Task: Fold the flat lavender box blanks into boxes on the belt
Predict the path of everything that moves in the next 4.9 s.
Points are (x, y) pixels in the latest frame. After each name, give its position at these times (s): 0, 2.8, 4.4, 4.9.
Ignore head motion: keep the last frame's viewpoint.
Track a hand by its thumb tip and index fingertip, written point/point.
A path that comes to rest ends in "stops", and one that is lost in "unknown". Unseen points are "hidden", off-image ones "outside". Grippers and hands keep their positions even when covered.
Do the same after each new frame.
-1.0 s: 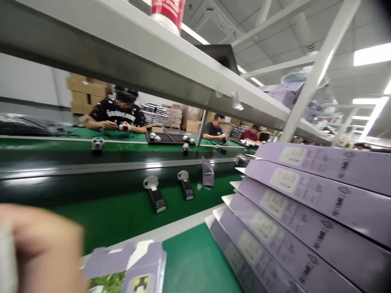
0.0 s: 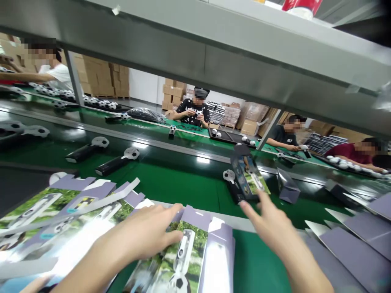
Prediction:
left hand: (181, 234)/(182, 208) (198, 243)/(200, 183) unknown

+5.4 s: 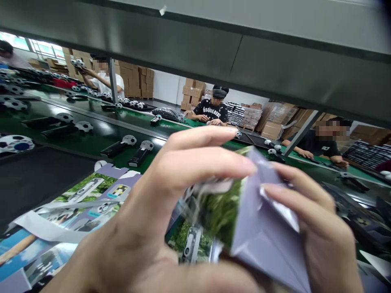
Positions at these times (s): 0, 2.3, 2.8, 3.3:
lavender printed box: hidden (271, 222) (228, 246) (233, 204)

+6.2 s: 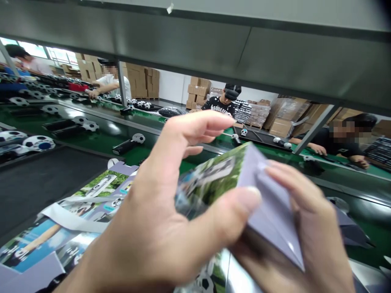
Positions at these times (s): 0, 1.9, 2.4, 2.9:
lavender printed box: (247, 195) hidden hidden (312, 195)
lavender printed box: hidden (292, 234) hidden (242, 234)

